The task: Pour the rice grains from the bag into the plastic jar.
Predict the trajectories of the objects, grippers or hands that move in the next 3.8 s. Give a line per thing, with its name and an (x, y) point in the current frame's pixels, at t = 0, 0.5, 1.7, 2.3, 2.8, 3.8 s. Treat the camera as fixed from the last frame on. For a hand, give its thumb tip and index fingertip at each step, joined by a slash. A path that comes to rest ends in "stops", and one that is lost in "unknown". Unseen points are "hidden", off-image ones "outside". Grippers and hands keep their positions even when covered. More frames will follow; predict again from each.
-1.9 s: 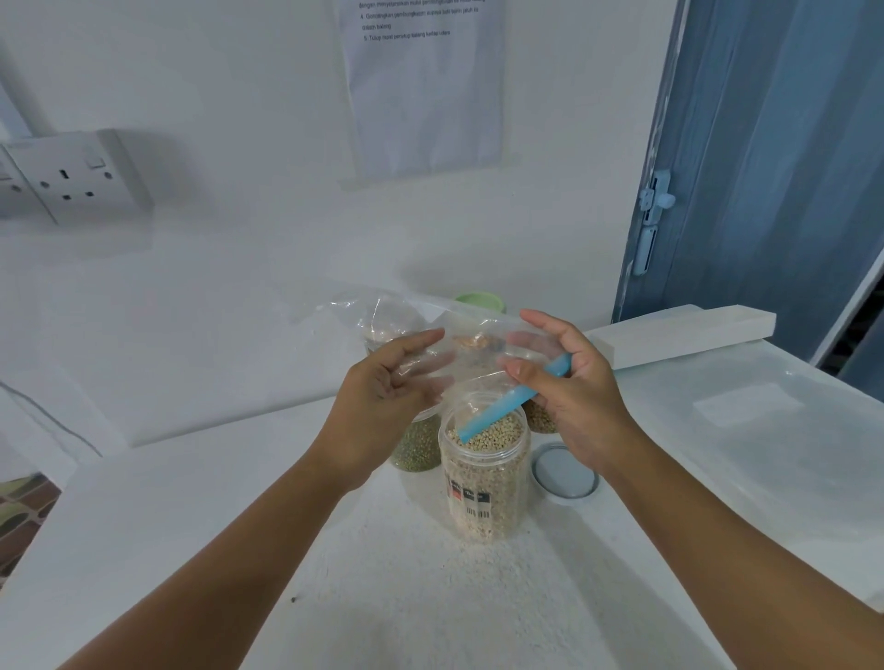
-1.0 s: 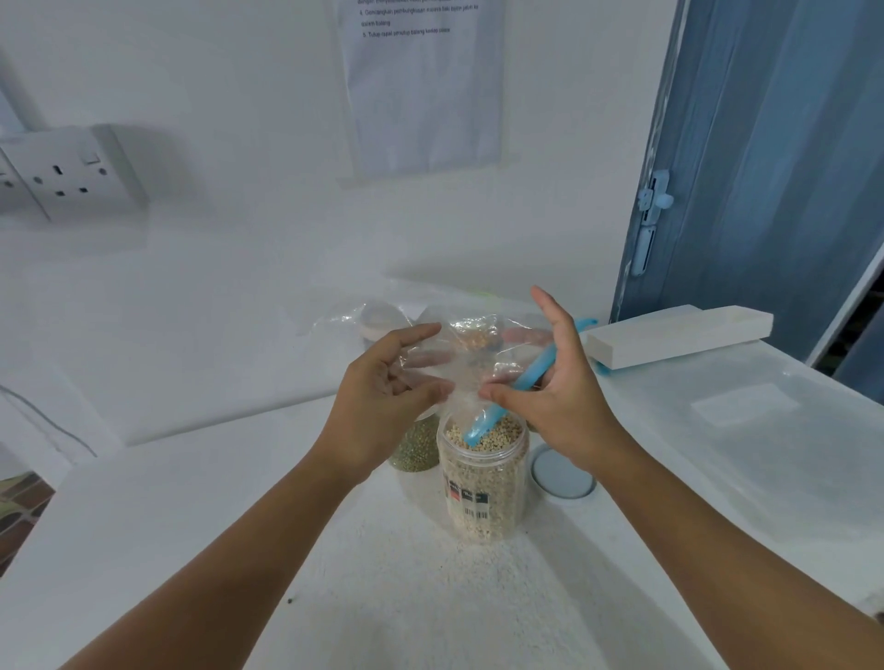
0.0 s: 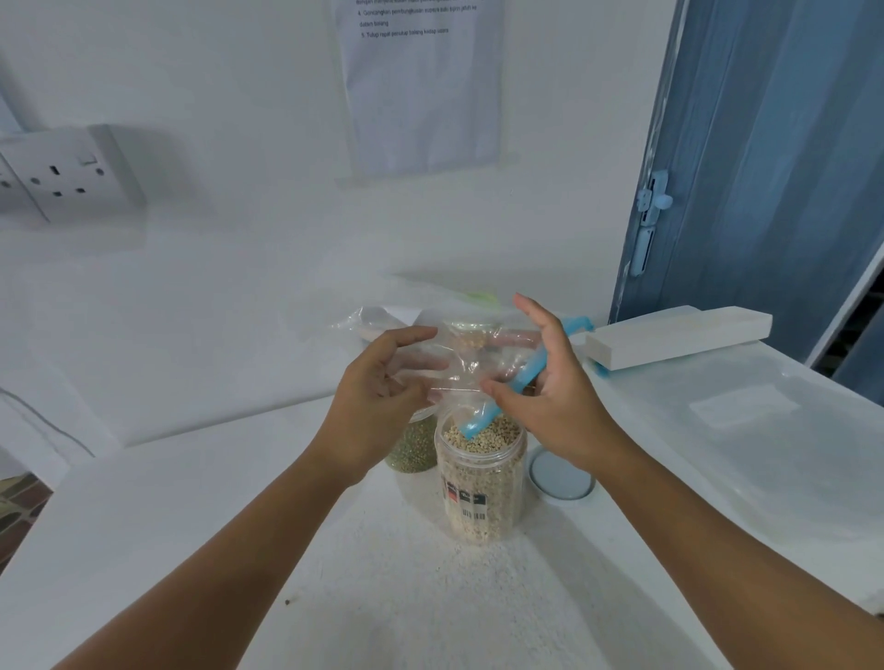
clear zip bag with blue seal: (463, 352) (460, 352) (410, 348) (402, 341) (395, 330) (430, 346)
left hand: (427, 387)/(434, 333) (436, 393)/(428, 335) (271, 276)/(267, 265) (279, 249)/(238, 241) (291, 239)/(271, 212) (427, 376)/(399, 312)
right hand: (485, 384)/(514, 297) (484, 379)/(501, 302) (495, 379)/(482, 350) (493, 380)/(481, 350) (489, 381)/(477, 350) (478, 363)/(478, 323)

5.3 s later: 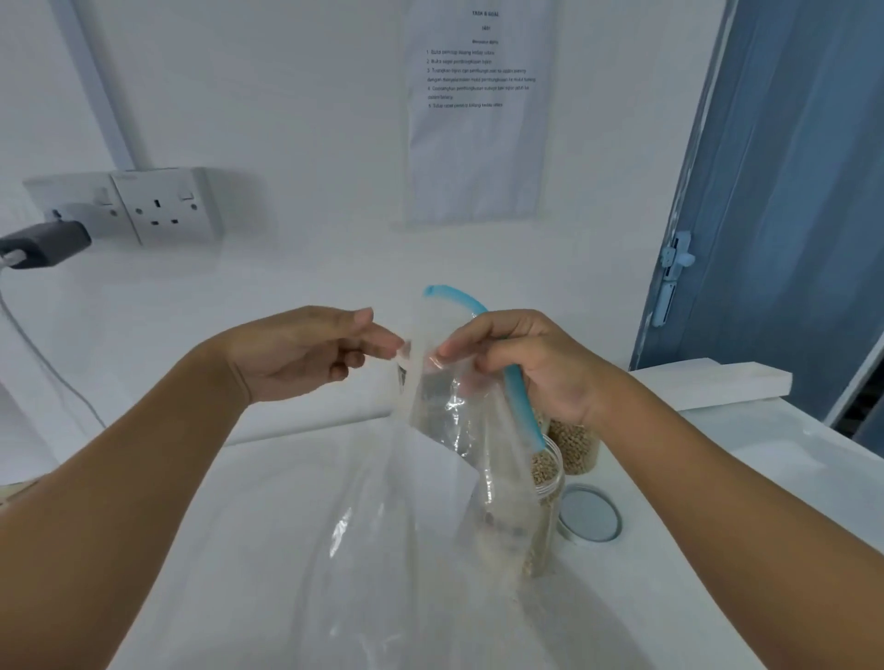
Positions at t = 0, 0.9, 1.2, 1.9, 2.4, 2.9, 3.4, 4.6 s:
clear zip bag with blue seal: (421, 497) (453, 480) (415, 476) (320, 393) (312, 414) (489, 397) (715, 440) (810, 503)
left hand: (375, 316)/(398, 348) (382, 347)/(392, 352) (358, 362)/(384, 350) (257, 280)/(266, 258) (207, 272)/(238, 253) (380, 249)/(394, 237) (664, 306)/(597, 307) (659, 408)/(652, 386)
right hand: (480, 370)/(448, 355) (486, 358)/(463, 356) (485, 346)/(439, 353) (423, 325)/(416, 298) (412, 308)/(399, 284) (560, 293)/(543, 271) (726, 340)/(701, 327) (788, 425)/(772, 419)

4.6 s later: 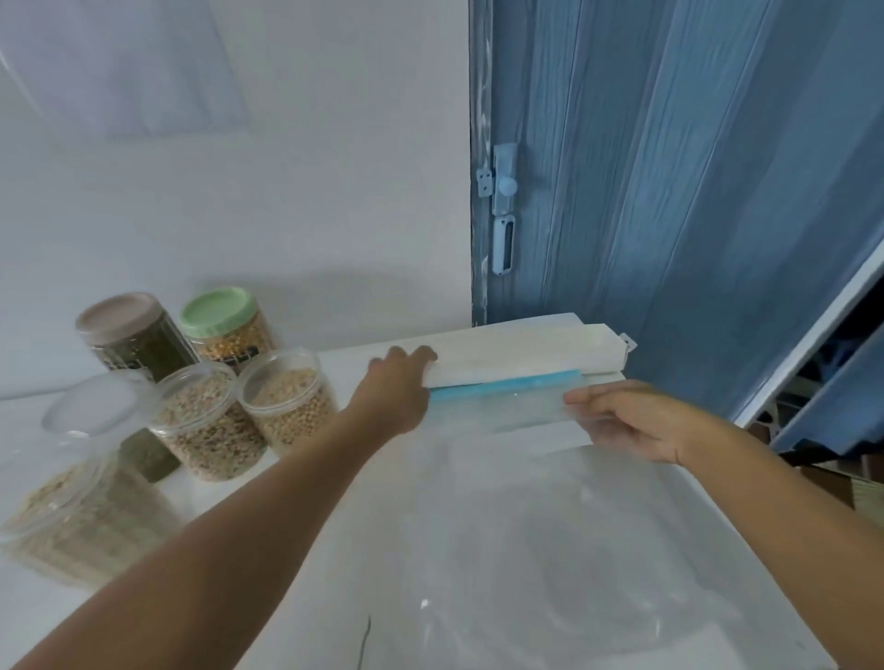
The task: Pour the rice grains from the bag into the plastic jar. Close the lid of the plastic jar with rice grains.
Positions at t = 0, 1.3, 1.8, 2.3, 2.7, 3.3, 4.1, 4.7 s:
clear zip bag with blue seal: (546, 518) (543, 509) (517, 497) (512, 516) (513, 510) (520, 524) stops
clear plastic jar of rice grains: (90, 525) (90, 525) (90, 525) (90, 525) (90, 525) (90, 525) (105, 517) (201, 528)
pale blue jar lid: (258, 517) (258, 517) (258, 517) (258, 517) (258, 517) (258, 517) (209, 508) (151, 471)
left hand: (421, 385)/(431, 356) (514, 394)/(481, 347) (540, 604)/(502, 487) (540, 625)/(501, 498) (541, 624)/(501, 496) (347, 509)/(341, 488) (103, 524)/(48, 467) (216, 535)/(185, 443)
right hand: (580, 413)/(565, 403) (545, 399)/(541, 378) (529, 520)/(535, 454) (525, 530)/(536, 458) (526, 530)/(538, 459) (466, 484)/(467, 431) (193, 576)/(230, 465) (123, 534)/(149, 416)

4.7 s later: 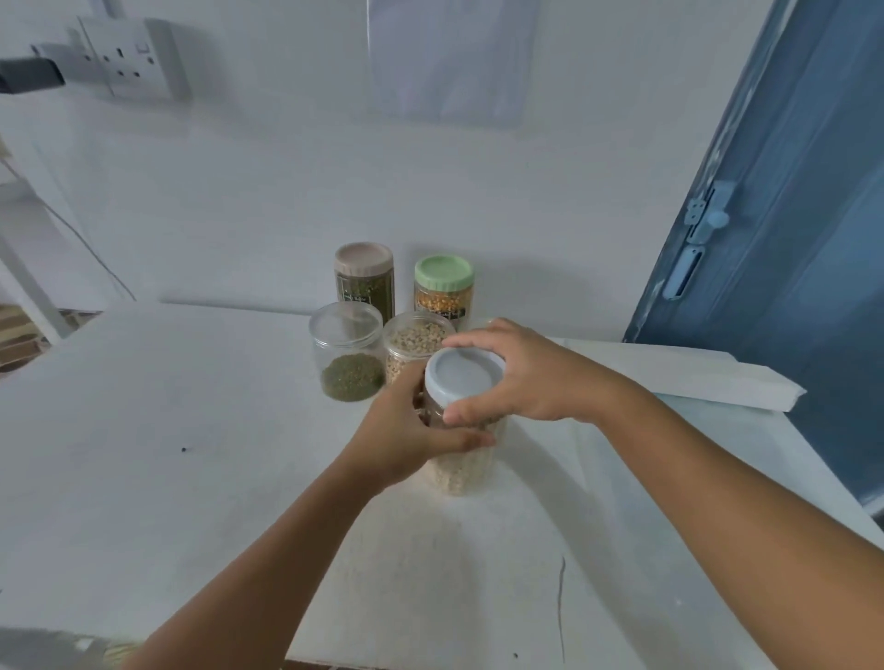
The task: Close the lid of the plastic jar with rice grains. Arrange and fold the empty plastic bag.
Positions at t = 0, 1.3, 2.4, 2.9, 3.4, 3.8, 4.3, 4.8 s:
clear plastic jar of rice grains: (463, 435) (529, 427) (563, 374) (531, 340) (518, 313) stops
pale blue jar lid: (464, 374) (539, 371) (571, 323) (536, 293) (521, 274) stops
clear tub of soybeans: (489, 363) (489, 363) (486, 408) (491, 400) (501, 380) (497, 377) (475, 354) (475, 354)
long white cardboard box: (684, 376) (684, 376) (684, 376) (684, 376) (684, 376) (684, 376) (694, 372) (706, 425)
left hand: (489, 441)/(464, 364) (556, 436)/(530, 364) (491, 415)/(501, 360) (496, 406)/(506, 352) (505, 385)/(511, 340) (504, 382)/(510, 339) (642, 337)/(632, 291) (620, 394)/(618, 366)
right hand: (442, 416)/(440, 335) (506, 390)/(550, 339) (593, 384)/(570, 326) (558, 345)/(545, 308) (545, 320)/(534, 289) (617, 357)/(618, 322) (667, 381)/(656, 388) (693, 448)/(703, 463)

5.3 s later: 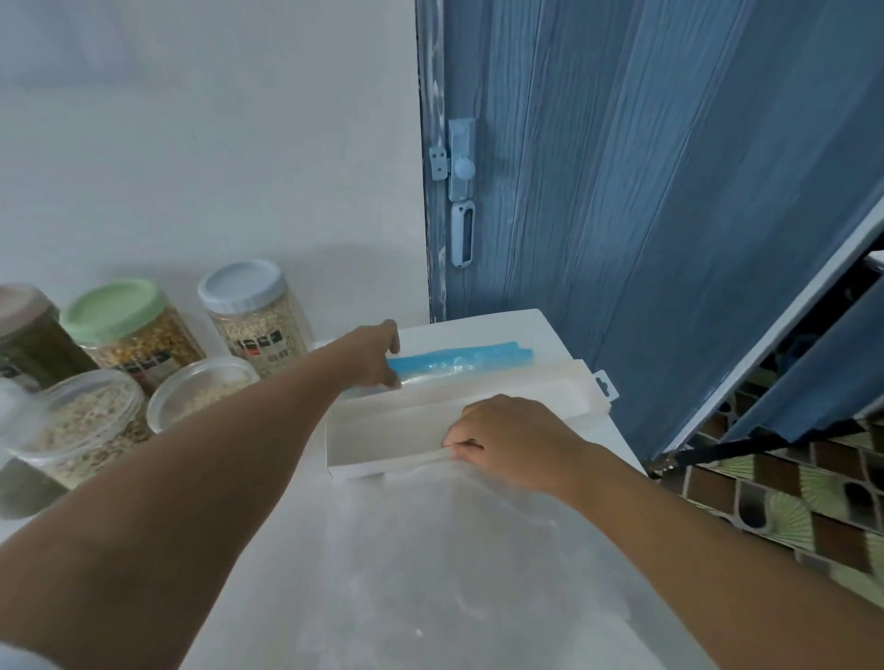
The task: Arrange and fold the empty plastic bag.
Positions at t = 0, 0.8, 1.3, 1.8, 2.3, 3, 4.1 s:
clear zip bag with blue seal: (463, 518) (446, 511) (455, 534) (454, 544) (451, 457) (439, 486) (461, 520)
long white cardboard box: (467, 417) (451, 440) (467, 482) (470, 503) (477, 547) (473, 624) (497, 339)
left hand: (398, 384)/(392, 352) (402, 401)/(407, 370) (410, 415)/(408, 364) (416, 434)/(405, 386) (415, 440)/(405, 387) (412, 440)/(402, 385) (399, 432)/(385, 391)
right hand: (456, 442)/(461, 453) (445, 469)/(447, 478) (454, 505)/(446, 511) (457, 524)/(442, 530) (471, 564)/(463, 584) (479, 647)/(471, 657) (485, 358)/(480, 367)

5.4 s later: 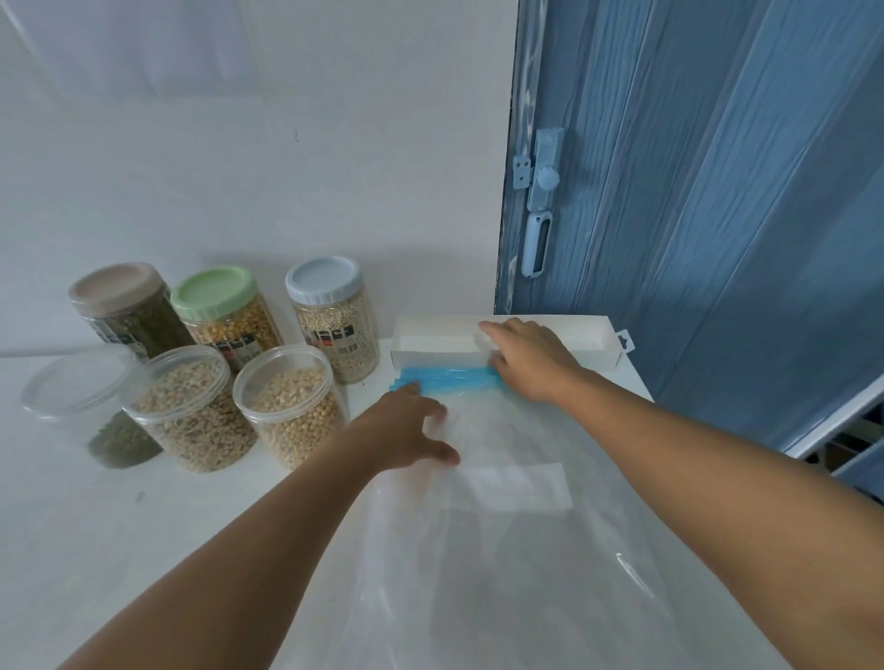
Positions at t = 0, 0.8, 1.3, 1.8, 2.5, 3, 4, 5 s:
clear zip bag with blue seal: (504, 532) (505, 539) (502, 545) (498, 551) (502, 570) (503, 572) (501, 512) (502, 485)
left hand: (459, 456)/(446, 408) (500, 618)/(474, 483) (495, 619)/(471, 487) (478, 588)/(476, 520) (442, 669)/(453, 660) outside/(478, 586) (449, 572)/(467, 508) (493, 582)/(492, 499)
right hand: (498, 355)/(485, 332) (508, 529)/(527, 449) (510, 632)/(505, 511) (507, 663)/(515, 522) outside/(498, 589) (549, 628)/(503, 556) (553, 553)/(547, 566) (541, 533)/(531, 513)

